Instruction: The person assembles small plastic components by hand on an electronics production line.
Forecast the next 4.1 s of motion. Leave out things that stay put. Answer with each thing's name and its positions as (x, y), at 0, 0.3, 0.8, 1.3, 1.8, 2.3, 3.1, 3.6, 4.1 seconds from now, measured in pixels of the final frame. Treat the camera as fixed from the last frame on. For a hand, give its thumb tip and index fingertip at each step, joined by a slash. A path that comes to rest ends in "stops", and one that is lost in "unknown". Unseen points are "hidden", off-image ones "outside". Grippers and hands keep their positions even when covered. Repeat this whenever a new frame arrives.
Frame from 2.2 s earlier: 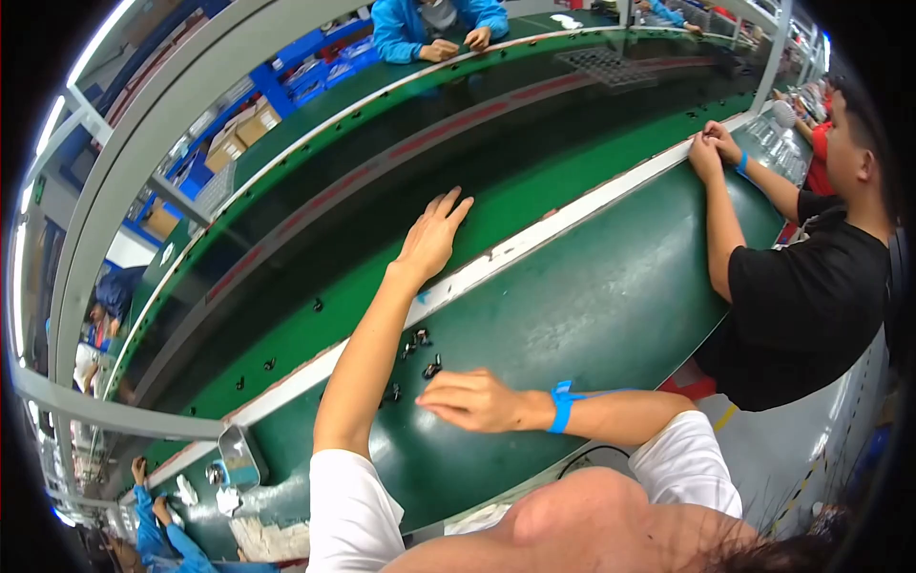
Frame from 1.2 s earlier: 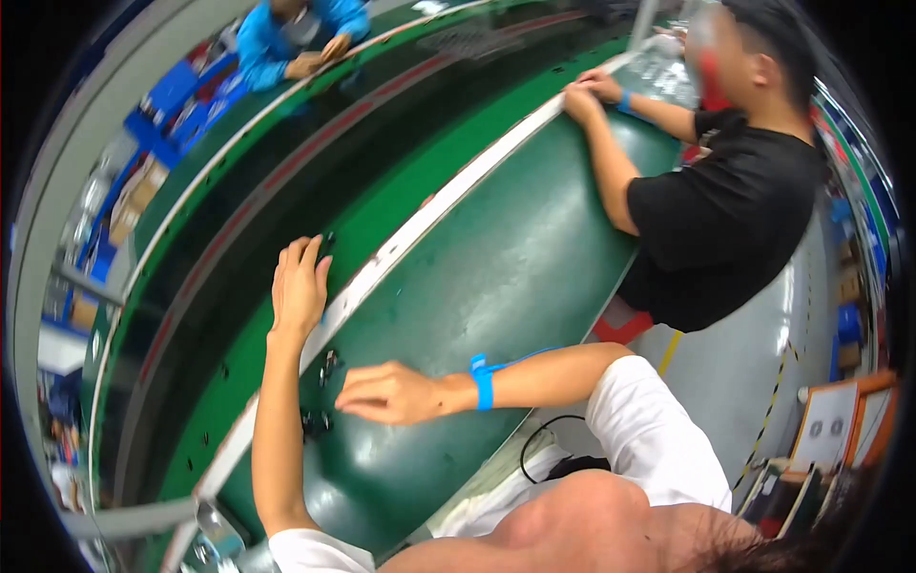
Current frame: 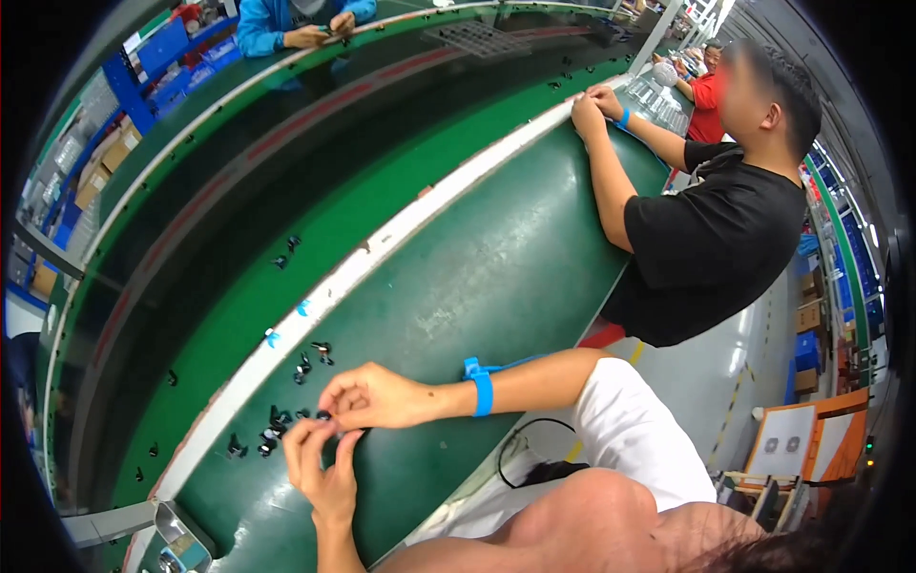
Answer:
black earbud assembly: (325, 417) (332, 412) (318, 415) (294, 432) (291, 432) (292, 435) (289, 440) stops
left hand: (353, 434)/(329, 425) (346, 425)/(325, 415) (328, 428)/(322, 412) (327, 428)/(316, 411) (330, 427)/(318, 414) (339, 436)/(326, 422) stops
right hand: (337, 423)/(326, 411) (340, 422)/(325, 401) (344, 418)/(328, 404) (348, 419)/(336, 406) (351, 419)/(334, 405) (349, 415)/(333, 406) (345, 403)/(335, 408) (350, 409)/(335, 402) (354, 419)/(334, 410)

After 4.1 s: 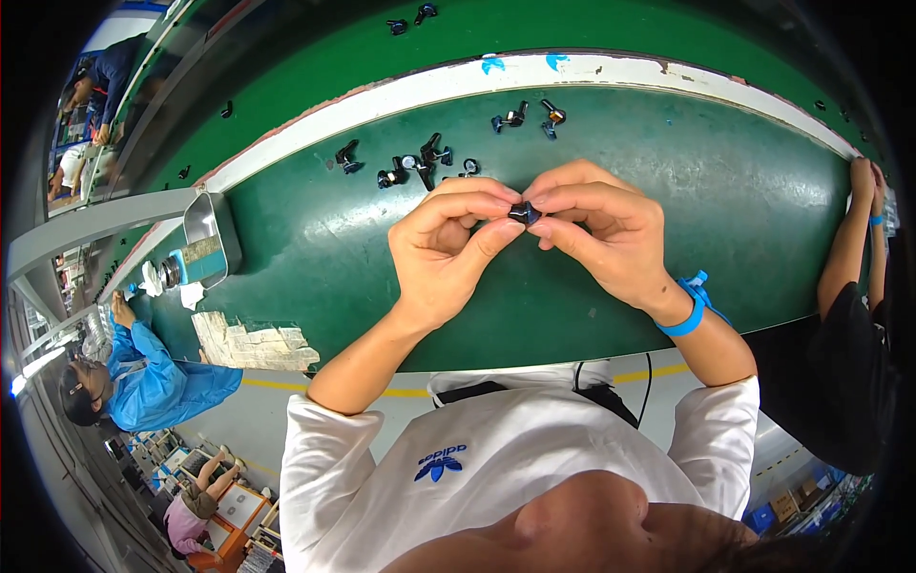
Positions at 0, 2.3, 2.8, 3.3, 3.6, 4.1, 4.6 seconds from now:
black earbud assembly: (524, 213) hidden (379, 43) stops
black earbud assembly: (510, 117) (510, 117) (511, 112) (484, 173) (476, 189) (508, 196) (514, 212)
left hand: (512, 231)/(504, 206) (397, 84)/(395, 72) (505, 123)/(500, 100) (486, 191)/(484, 153) (468, 208)/(464, 178) (490, 210)/(494, 182) (499, 226)/(503, 199)
right hand: (545, 227)/(536, 201) (510, 209)/(504, 194) (554, 140)/(548, 128) (517, 190)/(506, 177) (500, 229)/(491, 212) (532, 219)/(523, 176) (533, 227)/(525, 197)

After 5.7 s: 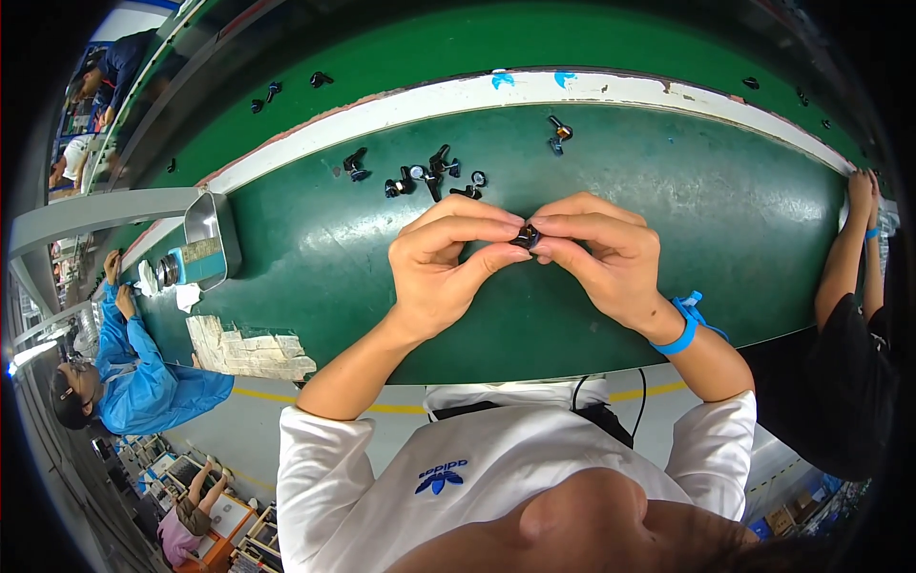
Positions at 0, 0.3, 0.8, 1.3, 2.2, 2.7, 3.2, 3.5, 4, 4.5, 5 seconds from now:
left hand: (514, 253)/(512, 229) (513, 255)/(513, 233) (505, 245)/(508, 214) (511, 249)/(515, 229) (510, 248)/(512, 232) (512, 248)/(514, 231) (518, 262)/(521, 247) (517, 253)/(517, 228) (504, 239)/(500, 216) (510, 246)/(517, 229) (516, 259)/(519, 246)
right hand: (545, 245)/(535, 224) (546, 245)/(536, 229) (545, 246)/(543, 220) (546, 243)/(549, 237) (543, 244)/(549, 239) (546, 241)/(548, 243) (544, 250)/(551, 235) (544, 239)/(551, 226) (536, 247)/(533, 222) (545, 248)/(540, 227) (542, 259)/(540, 242)

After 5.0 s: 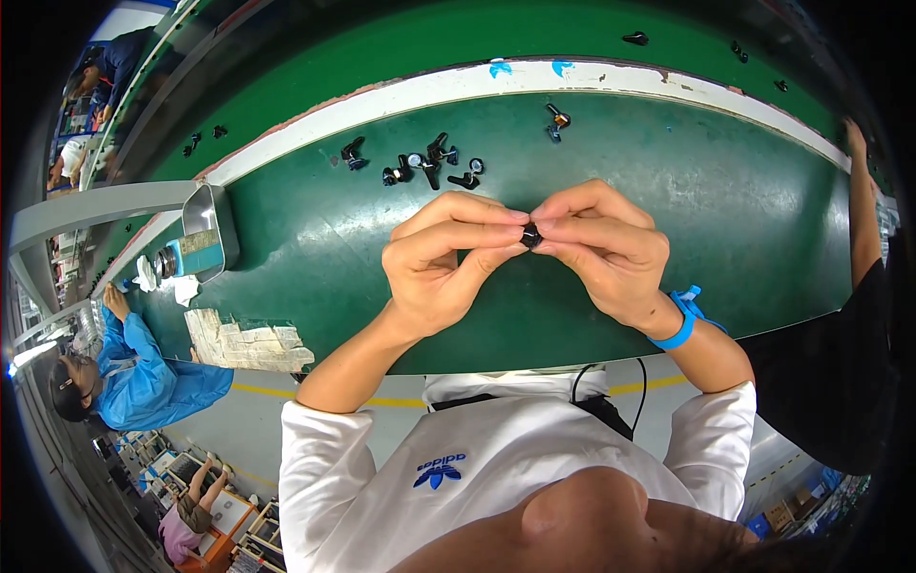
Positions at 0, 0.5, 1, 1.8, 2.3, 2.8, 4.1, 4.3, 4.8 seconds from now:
black earbud assembly: (531, 235) (530, 234) (531, 241) (497, 182) (390, 45) stops
black earbud assembly: (557, 122) (557, 122) (557, 122) (557, 122) (551, 127) (508, 206) (524, 234) (527, 241) (527, 248)
left hand: (515, 244)/(517, 231) (516, 246)/(516, 230) (518, 252)/(517, 244) (476, 178)/(474, 158) (463, 87)/(461, 70) (488, 194)/(509, 171) (508, 248)/(508, 233) (510, 254)/(510, 244) (514, 262)/(513, 249)
right hand: (541, 244)/(539, 227) (542, 244)/(539, 231) (542, 249)/(538, 241) (527, 207)/(523, 193) (557, 133)/(548, 118) (542, 211)/(540, 188) (538, 243)/(535, 223) (540, 249)/(537, 232) (537, 258)/(537, 246)

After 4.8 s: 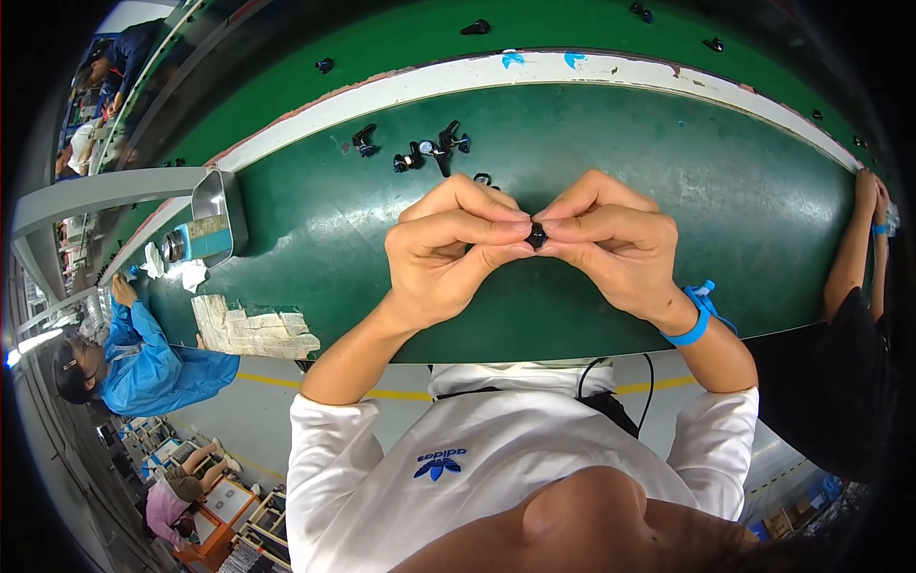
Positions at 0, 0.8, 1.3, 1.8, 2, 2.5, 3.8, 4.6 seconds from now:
black earbud assembly: (537, 236) (524, 202) (352, 47) (398, 44) stops
black earbud assembly: (475, 27) (475, 27) (475, 27) (611, 9) (654, 12) (536, 168) (549, 232) (547, 241)
left hand: (523, 249)/(523, 236) (508, 208)/(512, 193) (381, 32)/(379, 23) (555, 5)/outside (554, 3)/outside (474, 153)/(483, 125) (509, 223)/(514, 202) (515, 243)/(512, 230)
right hand: (546, 247)/(547, 234) (540, 211)/(530, 204) (525, 197)/(519, 188) (524, 196)/(517, 186) (529, 198)/(522, 188) (544, 182)/(536, 159) (542, 227)/(538, 200) (543, 242)/(541, 227)

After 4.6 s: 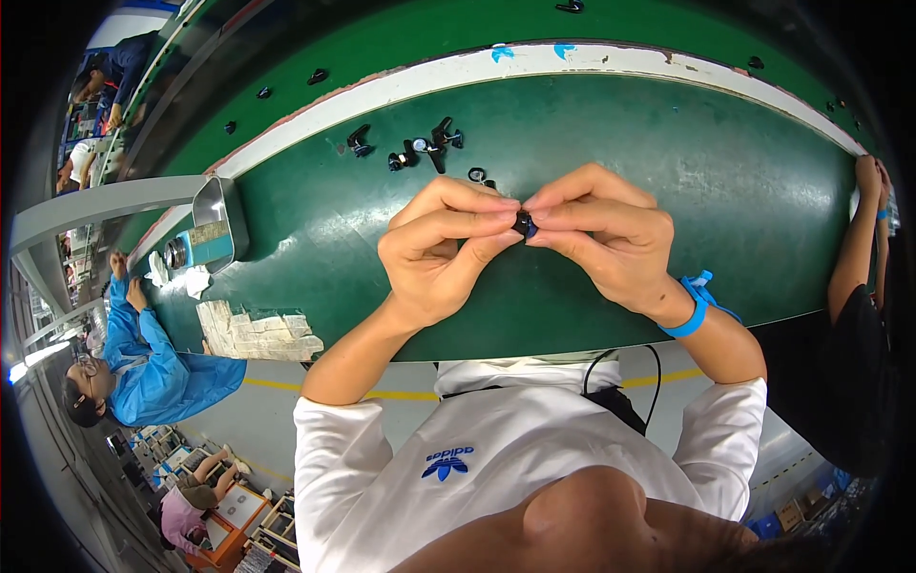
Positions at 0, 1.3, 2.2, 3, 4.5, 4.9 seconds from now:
black earbud assembly: (525, 223) (537, 231) (286, 54) stops
black earbud assembly: hidden hidden hidden (497, 188) (514, 205) (516, 215)
left hand: (511, 236)/(507, 222) (500, 217)/(504, 202) outside (485, 204)/(488, 172) (499, 224)/(502, 202) (499, 227)/(503, 206)
right hand: (539, 234)/(535, 219) (530, 224)/(525, 214) (531, 184)/(519, 175) (533, 192)/(516, 165) (540, 203)/(522, 191) (534, 225)/(525, 206)

